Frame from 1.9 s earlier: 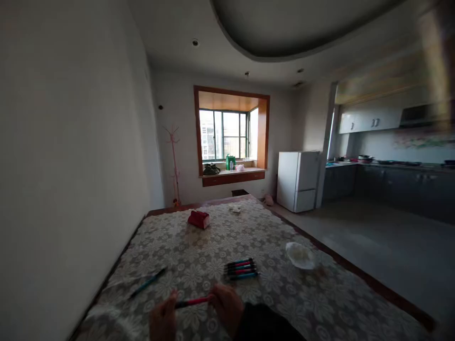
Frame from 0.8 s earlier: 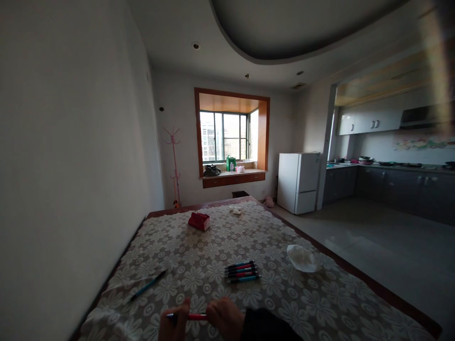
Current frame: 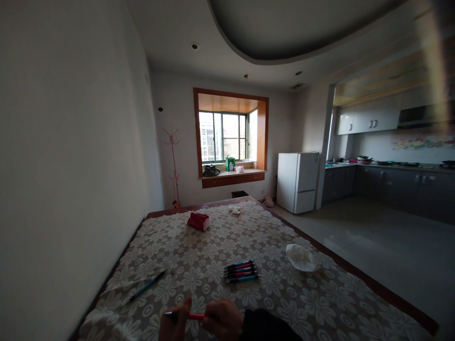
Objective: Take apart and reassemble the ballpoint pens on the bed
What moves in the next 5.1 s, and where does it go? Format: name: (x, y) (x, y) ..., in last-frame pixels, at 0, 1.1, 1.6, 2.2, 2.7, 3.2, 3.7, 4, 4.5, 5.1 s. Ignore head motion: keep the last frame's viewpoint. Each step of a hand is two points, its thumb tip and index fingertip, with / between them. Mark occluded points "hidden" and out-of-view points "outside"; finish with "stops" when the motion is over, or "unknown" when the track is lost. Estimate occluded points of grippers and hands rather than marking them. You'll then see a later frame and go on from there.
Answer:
red ballpoint pen: (192, 316) (219, 290) (234, 281) hidden hidden hidden hidden hidden hidden hidden
teal ballpoint pen: (146, 286) (146, 286) (146, 286) (146, 286) (146, 286) (146, 286) (146, 286) (156, 288) (178, 288) (196, 296)
right hand: (202, 324)/(208, 329) (225, 292)/(220, 291) (242, 282)/(237, 279) (242, 287)/(234, 261) (236, 285)/(230, 260) (240, 276)/(234, 266) (227, 282)/(233, 253) (231, 275)/(235, 257) (223, 285)/(227, 260) (203, 305)/(199, 287)

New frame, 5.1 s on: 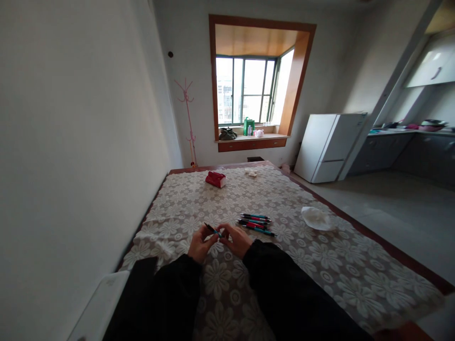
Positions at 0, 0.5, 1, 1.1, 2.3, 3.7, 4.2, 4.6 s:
teal ballpoint pen: (216, 233) (221, 237) (221, 236) (222, 235) (222, 236) (231, 230) stops
left hand: (217, 234)/(213, 231) (213, 240)/(214, 238) (212, 235)/(212, 239) (213, 239)/(213, 235) (211, 235)/(210, 243) (211, 233)/(212, 233) (210, 238)/(211, 232) (213, 241)/(215, 237)
right hand: (221, 239)/(218, 228) (230, 240)/(226, 242) (228, 238)/(224, 238) (228, 237)/(225, 236) (225, 236)/(223, 233) (231, 231)/(228, 232) (230, 236)/(228, 236) (228, 238)/(226, 238)

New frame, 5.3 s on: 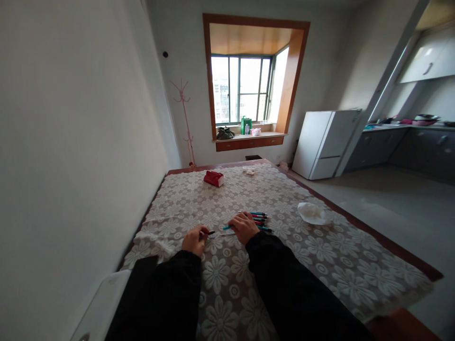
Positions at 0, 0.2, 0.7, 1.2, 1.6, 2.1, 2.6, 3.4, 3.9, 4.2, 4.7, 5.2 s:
left hand: (205, 237)/(209, 234) (203, 236)/(208, 233) (206, 239)/(211, 234) (211, 239)/(213, 237) (211, 238)/(213, 237) (213, 239)/(215, 238) (216, 240)/(218, 240) (209, 237)/(213, 234) (213, 237)/(218, 234) (216, 239)/(221, 236) (206, 231)/(210, 223) (208, 238)/(216, 232)
right hand: (232, 228)/(229, 228) (231, 232)/(228, 233) (237, 227)/(233, 226) (232, 234)/(229, 227) (231, 233)/(230, 233) (229, 236)/(228, 235) (225, 237)/(225, 237) (232, 232)/(229, 233) (231, 232)/(229, 233) (226, 235)/(225, 236) (225, 234)/(223, 232) (228, 231)/(226, 231)

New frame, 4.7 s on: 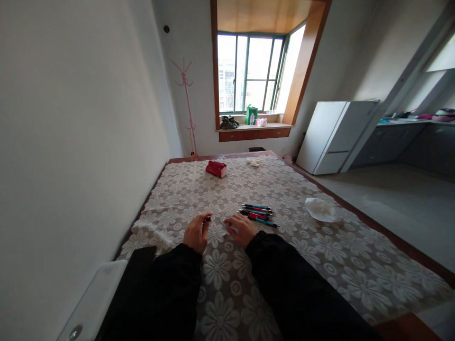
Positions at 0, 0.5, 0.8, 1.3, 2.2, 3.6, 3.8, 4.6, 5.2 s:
black pen grip section: (208, 219) (213, 226) (214, 226) hidden hidden hidden hidden hidden hidden
left hand: (207, 223)/(211, 215) (209, 231)/(217, 225) (210, 231)/(219, 225) (211, 234)/(221, 227) (212, 231)/(220, 230) (218, 235)/(221, 232) (218, 234)/(221, 232) (216, 232)/(221, 233) (211, 236)/(219, 231)

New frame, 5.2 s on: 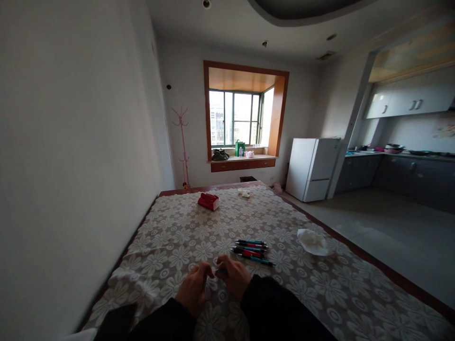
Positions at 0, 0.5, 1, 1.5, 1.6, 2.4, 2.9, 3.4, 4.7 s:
left hand: (202, 283)/(211, 276) (209, 277)/(213, 273) (211, 280)/(215, 280) (210, 280)/(215, 275) (209, 280)/(214, 273) (210, 278)/(214, 273) (210, 278)/(213, 274) (210, 279)/(213, 273) (189, 296)/(190, 278)

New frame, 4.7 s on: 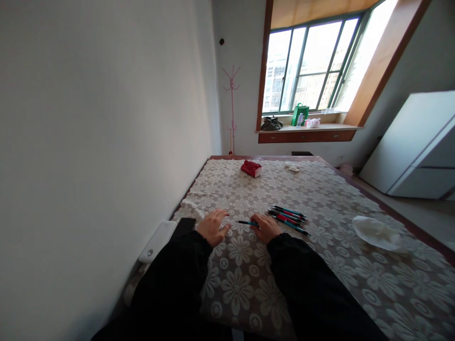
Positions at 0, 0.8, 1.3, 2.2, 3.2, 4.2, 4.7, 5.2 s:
left hand: (227, 225)/(229, 216) (247, 219)/(248, 220) (240, 210)/(241, 218) (240, 209)/(238, 220) (188, 234)/(184, 213) (233, 213)/(235, 212) (237, 214)/(236, 225) (239, 218)/(241, 218)
right hand: (252, 226)/(251, 223) (254, 220)/(254, 219) (258, 220)/(258, 217) (263, 216)/(269, 227) (260, 219)/(261, 226) (261, 217)/(260, 217) (260, 218)/(265, 227) (261, 223)/(263, 224)

